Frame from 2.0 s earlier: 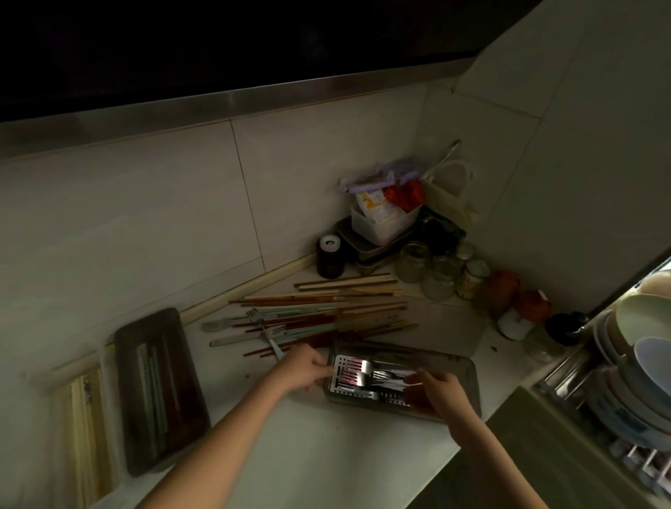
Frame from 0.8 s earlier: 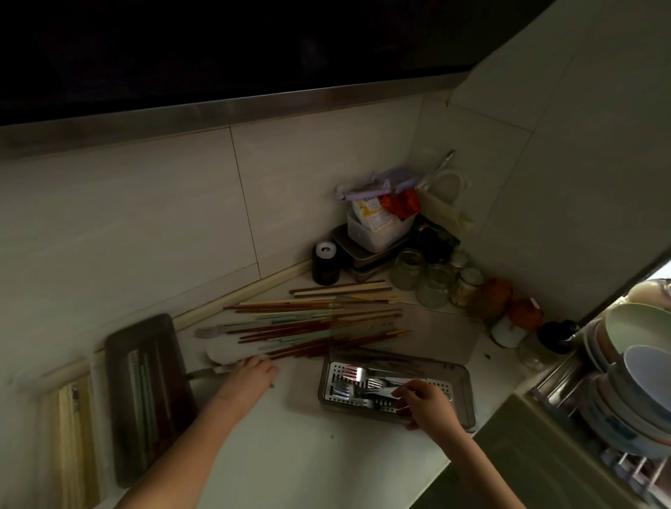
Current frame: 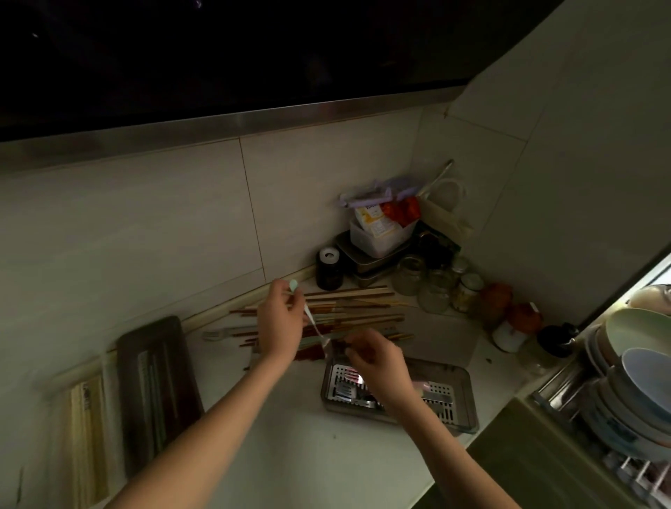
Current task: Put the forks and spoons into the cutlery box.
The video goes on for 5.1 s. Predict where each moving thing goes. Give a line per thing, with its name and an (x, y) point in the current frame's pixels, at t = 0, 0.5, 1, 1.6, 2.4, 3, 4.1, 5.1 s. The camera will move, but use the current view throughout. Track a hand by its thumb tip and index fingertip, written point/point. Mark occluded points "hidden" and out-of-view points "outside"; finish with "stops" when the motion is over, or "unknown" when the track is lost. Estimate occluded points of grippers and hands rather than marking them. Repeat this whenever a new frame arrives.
fork with mint handle: (309, 314) (403, 343) (391, 381) (390, 388) (390, 388) (390, 388) hidden hidden
flat-handled steel fork: (240, 374) (251, 378) (251, 378) (253, 366) (295, 364) (402, 384) (395, 384) hidden
fork with pale handle: (231, 333) (231, 333) (231, 333) (231, 333) (231, 333) (231, 333) (228, 336) (260, 334)
left hand: (299, 289)/(299, 290) (366, 344)/(364, 346) (355, 384)/(359, 356) (259, 385)/(243, 379) (288, 357)/(286, 352) (330, 362)/(322, 369) (253, 332)/(258, 324) (278, 326)/(276, 329)
right hand: (346, 351)/(346, 343) (391, 343)/(388, 344) (430, 377)/(437, 376) (407, 386)/(401, 379) (310, 401)/(299, 363) (439, 377)/(433, 381) (403, 408)/(391, 396) (366, 380)/(360, 377)

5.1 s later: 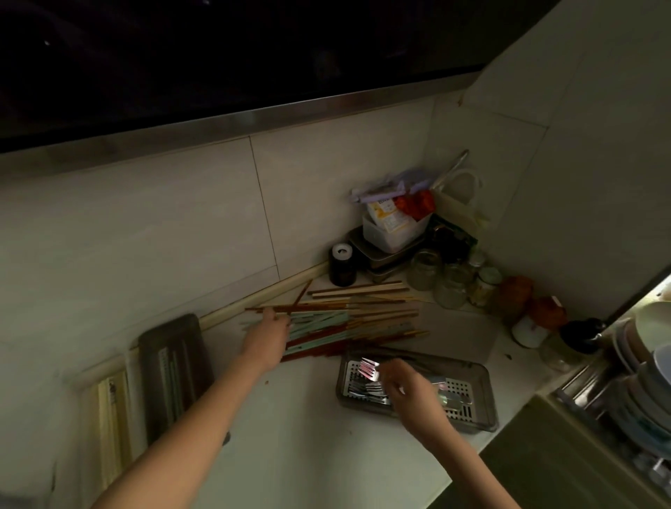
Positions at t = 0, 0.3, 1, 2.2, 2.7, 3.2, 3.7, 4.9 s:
grey lidded cutlery box with white drain tray: (417, 388) (417, 388) (412, 388) (439, 394) (440, 394) (440, 395) (434, 387) (414, 372)
fork with pale handle: (275, 331) (377, 362) (395, 383) hidden hidden hidden hidden hidden
small pale-handled utensil: hidden (269, 323) (269, 323) (269, 323) (269, 323) (268, 329) (264, 328) (386, 370)
red chopstick with gold tip: (294, 304) (288, 316) (288, 316) (288, 316) (288, 316) (288, 316) (280, 313) (272, 297)
left hand: (292, 323)/(290, 325) (357, 360)/(374, 330) (349, 373)/(347, 366) (352, 344)/(344, 309) (347, 342)/(350, 327) (312, 323)/(323, 308) (306, 308)/(309, 316) (401, 369)/(412, 355)
right hand: (381, 377)/(375, 374) (380, 346)/(377, 355) (438, 382)/(432, 365) (461, 392)/(454, 366) (456, 387)/(452, 366) (454, 387)/(452, 365) (447, 370)/(446, 350) (429, 318)/(424, 321)

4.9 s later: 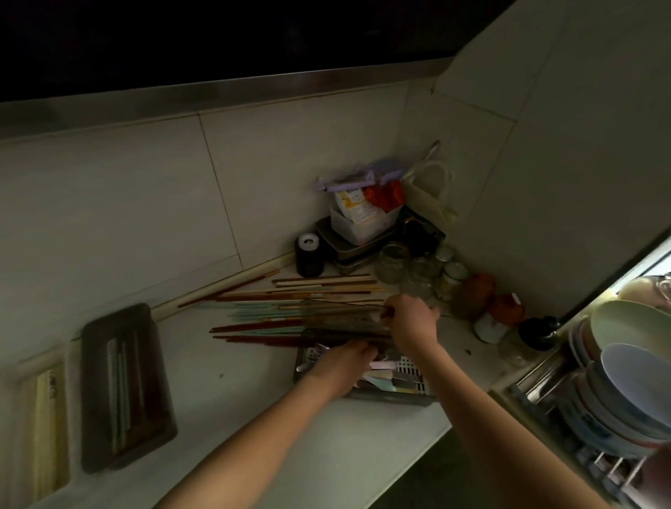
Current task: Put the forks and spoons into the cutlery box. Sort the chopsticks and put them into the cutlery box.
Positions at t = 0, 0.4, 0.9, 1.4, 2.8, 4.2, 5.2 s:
grey lidded cutlery box with white drain tray: (370, 367) (371, 368) (372, 368) (371, 370) (427, 353) (416, 363) (416, 363)
smoky lidded chopstick box: (127, 386) (127, 386) (127, 386) (127, 386) (127, 386) (177, 405) (208, 434)
pile of mixed chopsticks: (294, 310) (294, 310) (294, 310) (294, 310) (292, 313) (287, 323) (287, 323)
left hand: (359, 364)/(371, 350) (383, 386)/(379, 364) (325, 391)/(332, 376) (290, 351)/(289, 349) (304, 360)/(311, 332) (198, 415)/(165, 380) (185, 408)/(174, 418)
right hand: (388, 313)/(383, 316) (389, 313)/(384, 317) (388, 325)/(381, 327) (384, 362)/(378, 344) (437, 395)/(417, 368) (198, 435)/(201, 421) (229, 418)/(239, 424)

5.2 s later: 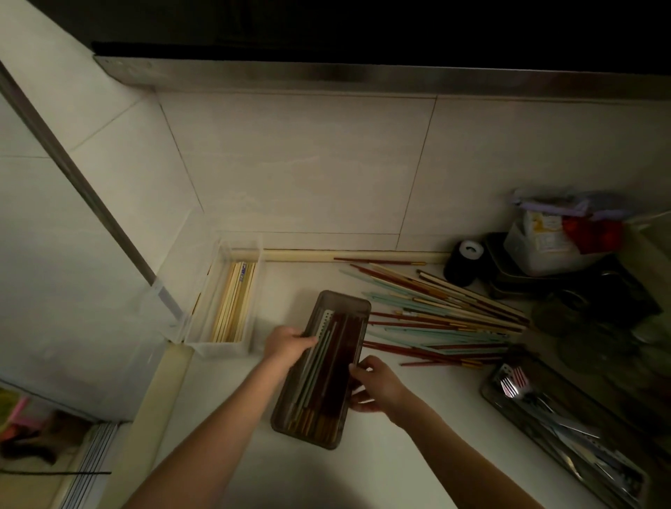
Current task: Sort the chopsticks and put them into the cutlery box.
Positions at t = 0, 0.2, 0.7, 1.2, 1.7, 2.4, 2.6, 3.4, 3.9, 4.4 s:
grey lidded cutlery box with white drain tray: (571, 432) (571, 432) (571, 432) (571, 432) (569, 431) (598, 426) (599, 426) (600, 417) stops
smoky lidded chopstick box: (322, 368) (324, 369) (330, 361) (328, 376) (505, 420) stops
pile of mixed chopsticks: (440, 317) (440, 317) (440, 317) (440, 317) (440, 317) (428, 310) (426, 308) (423, 299) (418, 297) (382, 296)
left hand: (318, 338)/(306, 340) (320, 340)/(303, 342) (328, 322)/(323, 321) (335, 273)/(305, 264) (377, 319)/(379, 322) (400, 361)/(420, 355) (384, 347)/(405, 338) (463, 332)/(476, 298) (493, 357)/(509, 308) (468, 332)/(463, 301)
right hand: (349, 365)/(353, 375) (352, 364)/(354, 372) (312, 367)/(342, 326) (399, 347)/(373, 322) (563, 438)/(533, 405) (658, 494)/(647, 440) (663, 489)/(647, 437) (642, 461)/(632, 435) (641, 459)/(625, 430) (633, 450)/(621, 424)

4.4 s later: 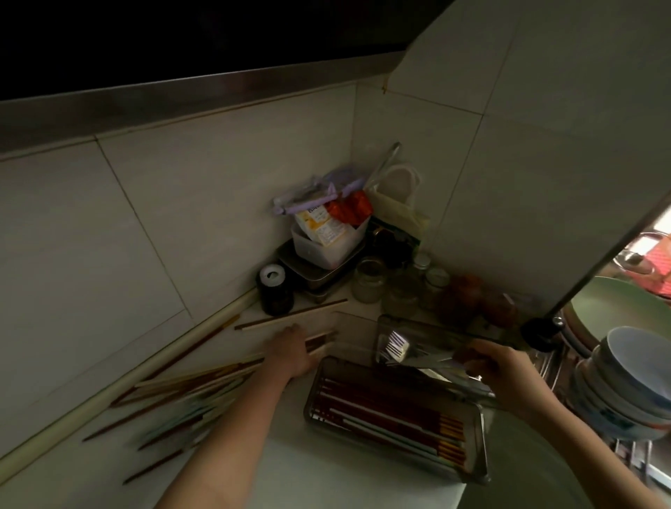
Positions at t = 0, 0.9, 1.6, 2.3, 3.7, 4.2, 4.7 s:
grey lidded cutlery box with white drain tray: (446, 360) (445, 360) (439, 368) (439, 366) (459, 374) stops
pile of mixed chopsticks: (215, 390) (189, 424) (196, 451) (208, 446) (193, 455) (191, 460) (175, 481)
red chopstick with gold tip: (176, 360) (176, 360) (176, 360) (176, 389) (177, 423) stops
red chopstick with gold tip: hidden hidden hidden hidden outside outside (379, 435)
left hand: (321, 353)/(299, 325) (298, 328)/(299, 311) (199, 404)/(203, 397) (147, 399)/(150, 389) (194, 471)/(204, 440) (182, 487)/(196, 452) (259, 428)/(265, 409)
right hand: (475, 366)/(458, 352) (466, 362)/(450, 352) (464, 363)/(454, 346) (466, 369)/(457, 348) outside outside (434, 434)/(418, 401)

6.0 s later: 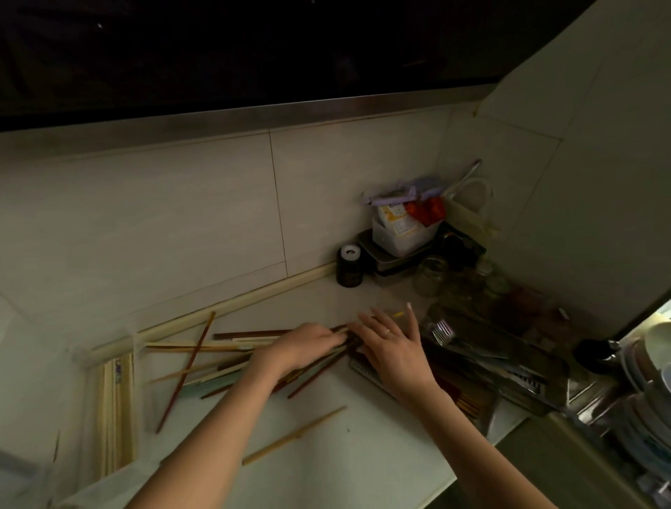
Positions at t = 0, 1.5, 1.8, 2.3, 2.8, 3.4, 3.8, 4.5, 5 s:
red chopstick with gold tip: (262, 335) (262, 335) (262, 335) (262, 335) (275, 331) (300, 322) (394, 333) hidden hidden
light wooden chopstick: (294, 436) (315, 382) (286, 359) (269, 326) hidden hidden hidden hidden hidden
left hand: (350, 331)/(342, 357) (320, 379)/(314, 392) (282, 346)/(288, 345) (263, 343)/(276, 340) (250, 344)/(263, 342) (268, 325)/(274, 321) (353, 324)/(358, 322) (207, 366)/(206, 355) (191, 352)/(191, 345)
right hand: (363, 346)/(352, 324) (351, 386)/(332, 370) (302, 385)/(293, 364) (297, 350)/(292, 348) (313, 326)/(307, 326) (340, 317)/(325, 310) (450, 353)/(434, 336) (439, 388)/(425, 374) (425, 384)/(413, 370)

